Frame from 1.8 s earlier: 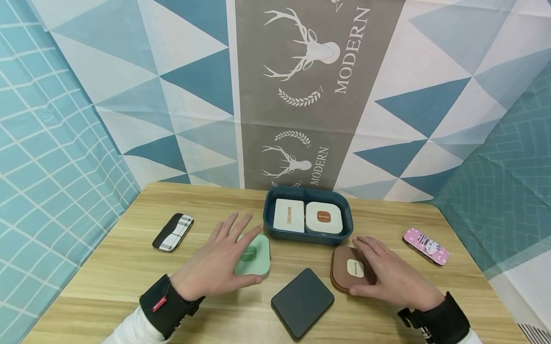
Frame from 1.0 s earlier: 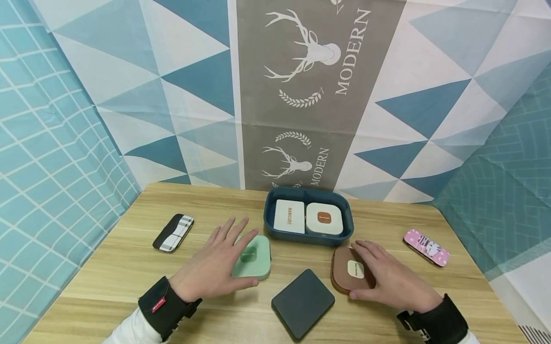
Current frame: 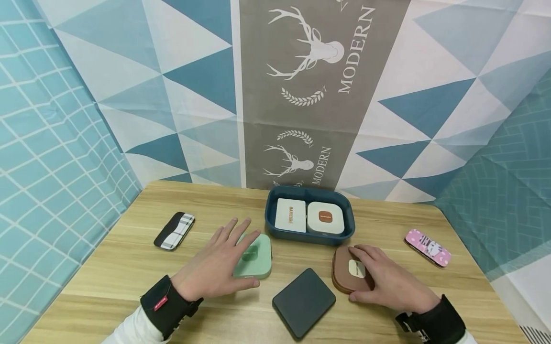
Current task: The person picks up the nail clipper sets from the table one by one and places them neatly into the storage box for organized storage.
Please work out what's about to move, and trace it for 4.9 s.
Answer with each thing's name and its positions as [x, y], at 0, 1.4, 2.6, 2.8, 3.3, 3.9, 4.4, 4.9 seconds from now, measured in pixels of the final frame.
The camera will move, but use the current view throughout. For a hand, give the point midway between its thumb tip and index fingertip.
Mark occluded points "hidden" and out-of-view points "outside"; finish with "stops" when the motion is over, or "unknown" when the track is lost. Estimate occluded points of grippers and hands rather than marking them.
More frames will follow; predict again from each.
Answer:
brown square nail clipper case: [355, 269] [360, 270] [351, 230] [348, 224] [339, 213] [331, 209] [328, 210] [326, 211]
right hand: [346, 274] [351, 272] [343, 232] [340, 227] [331, 215] [322, 210] [319, 211] [317, 211]

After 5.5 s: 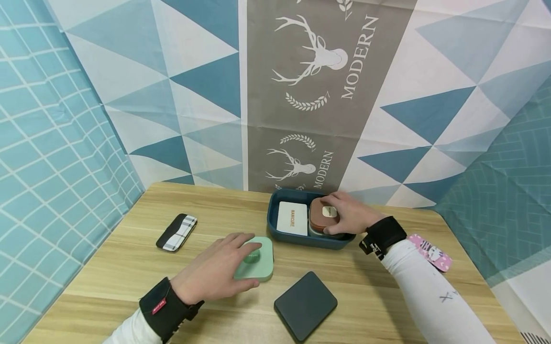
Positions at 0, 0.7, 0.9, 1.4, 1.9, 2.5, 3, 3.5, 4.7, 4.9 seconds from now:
right hand: [318, 216] [320, 218] [320, 218] [321, 217] [320, 218] [322, 216] [325, 215] [332, 218] [342, 234] [344, 239]

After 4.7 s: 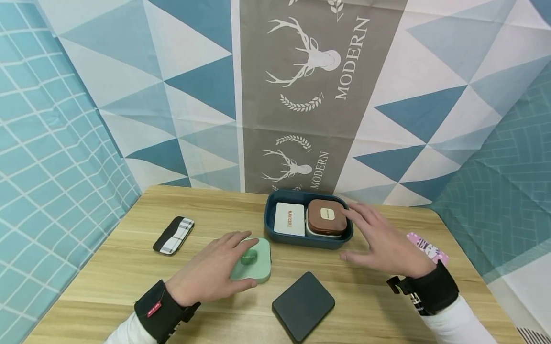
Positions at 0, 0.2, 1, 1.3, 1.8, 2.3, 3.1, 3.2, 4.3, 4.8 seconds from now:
left hand: [252, 263] [252, 262] [253, 261] [253, 262] [255, 263] [260, 268] [278, 284] [281, 287] [307, 311] [307, 314]
right hand: [338, 233] [340, 239] [344, 256] [342, 260] [343, 263] unknown

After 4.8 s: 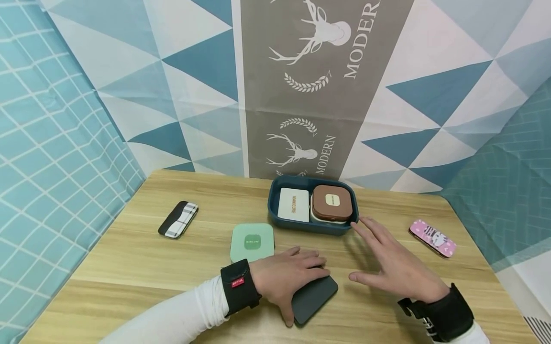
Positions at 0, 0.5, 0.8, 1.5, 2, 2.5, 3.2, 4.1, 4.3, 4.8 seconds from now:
dark grey flat nail clipper case: [307, 292] [307, 292] [309, 293] [308, 296] [308, 296] [307, 288] [301, 271] [295, 245] [293, 237] [290, 222]
left hand: [310, 302] [310, 304] [311, 304] [312, 304] [313, 302] [312, 295] [308, 278] [302, 249] [301, 241] [298, 226]

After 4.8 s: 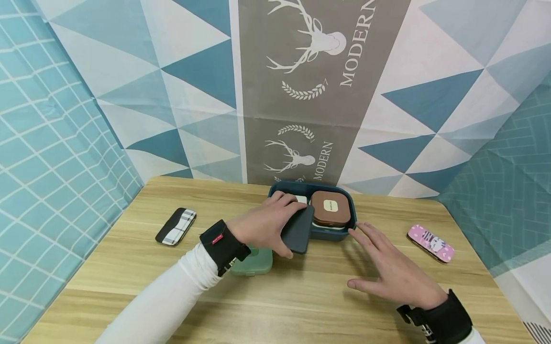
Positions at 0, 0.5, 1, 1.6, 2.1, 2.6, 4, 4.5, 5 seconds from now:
dark grey flat nail clipper case: [288, 227] [289, 215] [291, 207] [293, 204] [294, 203] [293, 205] stops
left hand: [297, 232] [294, 220] [295, 210] [296, 205] [297, 204] [296, 206] stops

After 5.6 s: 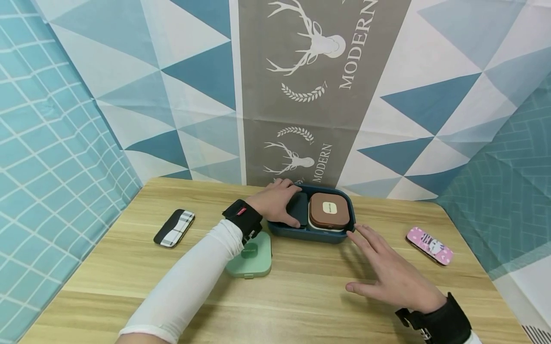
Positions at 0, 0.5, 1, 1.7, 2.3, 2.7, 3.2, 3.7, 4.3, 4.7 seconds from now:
left hand: [297, 207] [294, 205] [295, 208] [288, 221] [284, 237] [279, 252] [277, 265] unknown
right hand: [344, 261] [344, 261] [344, 261] [343, 261] [343, 261] [343, 261] [343, 261] [345, 259] [348, 256] [353, 254]

